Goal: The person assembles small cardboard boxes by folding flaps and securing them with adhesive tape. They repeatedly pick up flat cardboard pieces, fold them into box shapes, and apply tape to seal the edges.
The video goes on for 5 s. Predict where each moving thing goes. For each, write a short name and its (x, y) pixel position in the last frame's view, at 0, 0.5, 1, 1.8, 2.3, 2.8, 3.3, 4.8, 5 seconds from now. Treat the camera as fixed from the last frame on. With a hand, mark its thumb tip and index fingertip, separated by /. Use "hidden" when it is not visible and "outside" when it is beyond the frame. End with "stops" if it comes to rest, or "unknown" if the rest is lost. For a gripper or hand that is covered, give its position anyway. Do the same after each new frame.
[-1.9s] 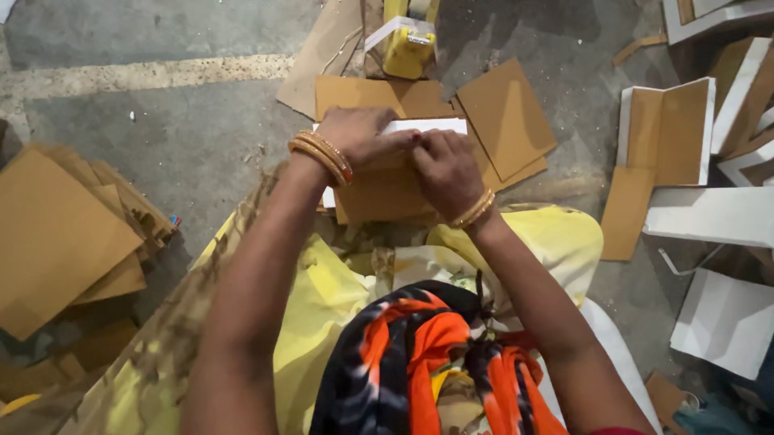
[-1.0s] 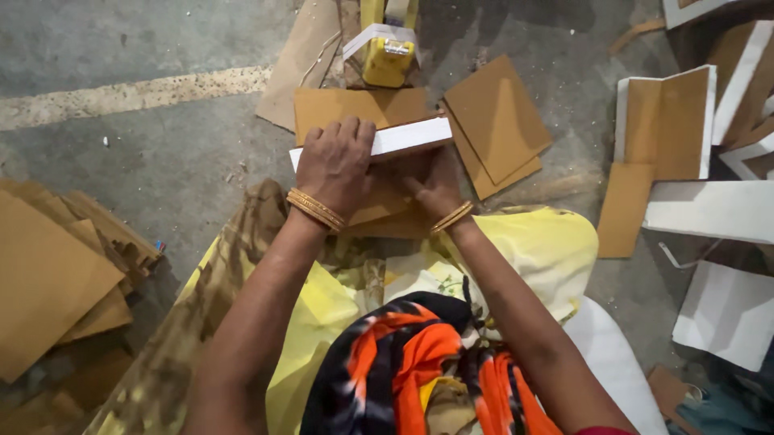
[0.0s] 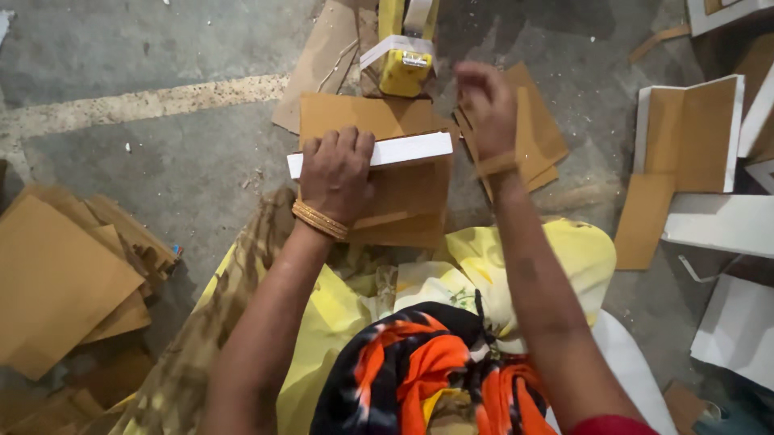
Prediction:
white L-shaped piece lined with brown cardboard: (377, 169) (372, 172) (377, 168) (375, 164) (386, 188) (390, 182) (402, 180) (447, 164) (450, 161)
left hand: (363, 168)/(365, 147) (369, 170)/(362, 145) (360, 167)/(362, 143) (379, 168)/(363, 142) (378, 179)/(382, 163) (392, 189)/(389, 156) (357, 172)/(368, 148) (405, 166)/(386, 138) (392, 171)/(385, 130)
right hand: (469, 90)/(459, 76) (432, 153)/(432, 152) (425, 162)/(440, 156) (417, 98)/(441, 51) (436, 157)/(442, 105) (454, 178)/(457, 146) (444, 186)/(446, 175) (397, 185)/(392, 176) (420, 188)/(422, 173)

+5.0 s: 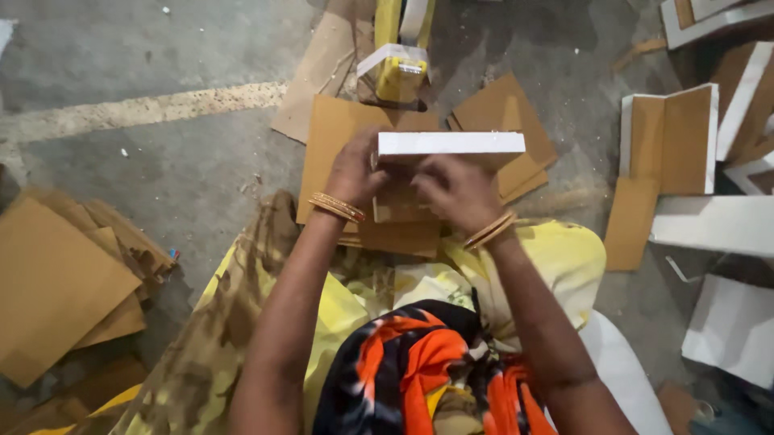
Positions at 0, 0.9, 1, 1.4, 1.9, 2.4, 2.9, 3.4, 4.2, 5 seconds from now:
white L-shaped piece lined with brown cardboard: (447, 157) (438, 196) (444, 193) (444, 187) (440, 188) (442, 192) (414, 145) (369, 151) (367, 142) (366, 142)
left hand: (391, 169)/(383, 128) (381, 195)/(392, 159) (379, 197)/(391, 166) (393, 199)/(382, 159) (407, 193)/(399, 149) (397, 188)/(384, 152) (368, 169)/(364, 127) (351, 152)/(350, 133) (357, 142)/(362, 104) (353, 138)/(362, 103)
right hand: (420, 183)/(421, 169) (399, 127)/(426, 80) (399, 140)/(400, 111) (395, 145)/(385, 122) (406, 144)/(395, 118) (395, 192)/(398, 142) (437, 187)/(436, 164) (419, 43)/(415, 58) (425, 136)/(433, 134) (408, 88)/(425, 40)

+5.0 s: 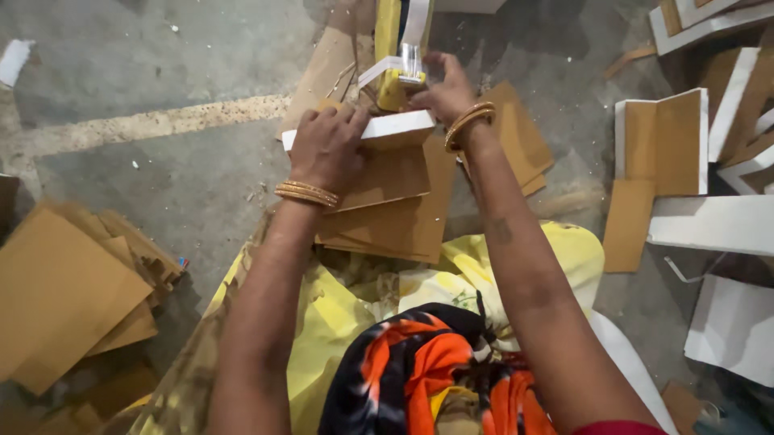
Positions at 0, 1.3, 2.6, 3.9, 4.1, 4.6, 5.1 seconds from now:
white L-shaped piece lined with brown cardboard: (369, 151) (415, 175) (433, 163) (433, 175) (435, 176) (439, 181) (429, 154)
left hand: (357, 148)/(365, 114) (361, 166)/(366, 142) (395, 160)/(389, 122) (402, 179)/(403, 139) (402, 177)/(410, 137) (394, 173)/(386, 152) (391, 190)/(385, 170)
right hand: (410, 99)/(427, 52) (456, 76)/(447, 70) (434, 126)/(437, 109) (399, 123)/(420, 85) (401, 126)/(422, 83) (422, 182)/(432, 130) (502, 158)/(461, 92)

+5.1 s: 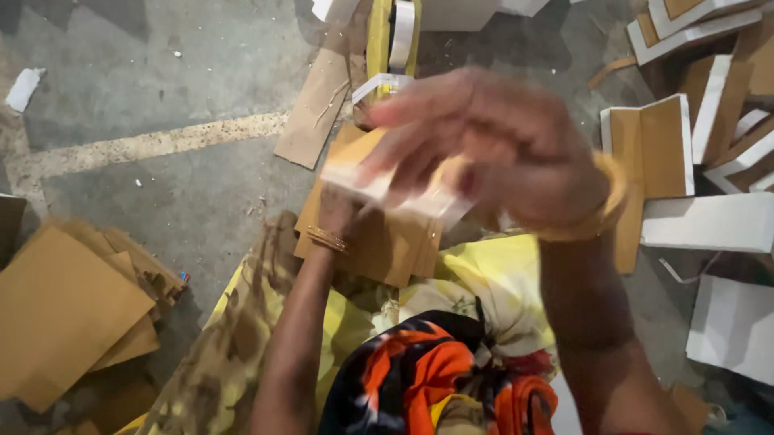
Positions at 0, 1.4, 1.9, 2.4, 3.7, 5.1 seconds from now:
white L-shaped corner piece: hidden hidden hidden hidden (457, 97) (374, 239)
large brown cardboard sheet: (381, 236) (381, 236) (381, 236) (381, 236) (352, 203) (363, 198)
left hand: (379, 207)/(373, 187) (378, 202)/(374, 178) (375, 199)/(371, 175) (371, 199)/(369, 176) (334, 203)/(314, 173) (365, 157)/(356, 140)
right hand: (462, 181)/(417, 124) (363, 117)/(365, 31) unknown

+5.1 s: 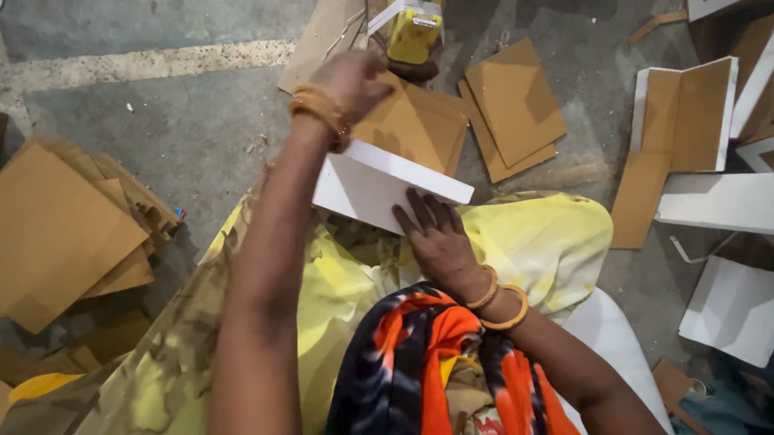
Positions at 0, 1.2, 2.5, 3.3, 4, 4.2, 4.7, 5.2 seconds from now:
white L-shaped corner piece: (387, 184) (398, 179) (382, 159) (400, 148) (398, 144) (397, 144) (397, 130) (390, 142)
small creased brown cardboard sheet: (516, 103) (516, 103) (516, 103) (531, 83) (535, 77) (536, 72) (397, 196) (385, 179)
left hand: (385, 92)/(376, 72) (401, 177)/(406, 148) (360, 141)/(345, 97) (401, 147)/(384, 120) (404, 144)/(387, 116) (404, 144)/(386, 115) (393, 144)/(385, 133) (382, 157)/(377, 134)
right hand: (416, 238)/(398, 206) (425, 229)/(416, 192) (424, 156)/(437, 114) (483, 94)/(488, 79) (531, 90)/(527, 88) (526, 105)/(530, 75) (420, 229)/(404, 208) (382, 220)/(378, 183)

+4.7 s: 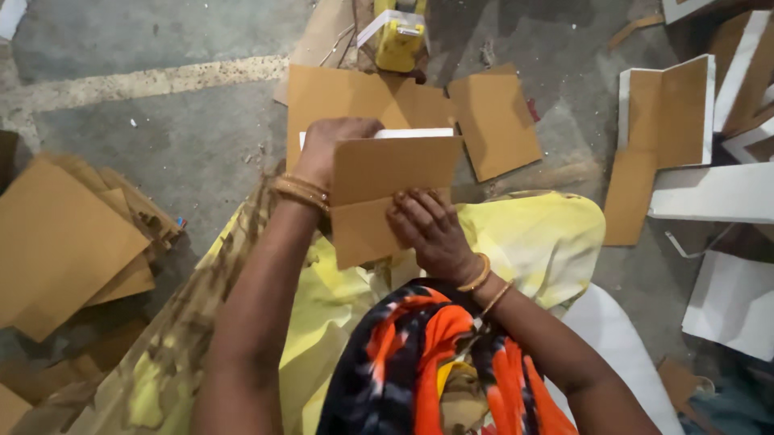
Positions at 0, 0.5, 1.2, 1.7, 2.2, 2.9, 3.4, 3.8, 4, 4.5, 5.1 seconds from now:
white L-shaped corner piece: (387, 134) (381, 146) (375, 137) (368, 100) (364, 98) (371, 100) (370, 100) (371, 96) (372, 94) (369, 97) (366, 98)
small creased brown cardboard sheet: (389, 196) (377, 182) (382, 173) (375, 139) (374, 138) (376, 143) (376, 141) stops
left hand: (384, 147)/(376, 137) (374, 160)/(369, 139) (365, 152)/(367, 126) (354, 120)/(356, 86) (353, 123)/(353, 87) (357, 118)/(360, 81) (351, 107)/(357, 80) (351, 104)/(358, 83) (352, 104)/(360, 81) (359, 116)/(359, 85) (351, 111)/(356, 90)
right hand: (413, 228)/(395, 207) (377, 222)/(371, 186) (409, 152)/(429, 109) (411, 121)/(414, 88) (411, 9)/(410, 16) (408, 123)/(412, 127) (423, 122)/(426, 91) (404, 54)/(420, 13) (403, 61)/(416, 15) (403, 57)/(416, 15) (403, 67)/(416, 20)

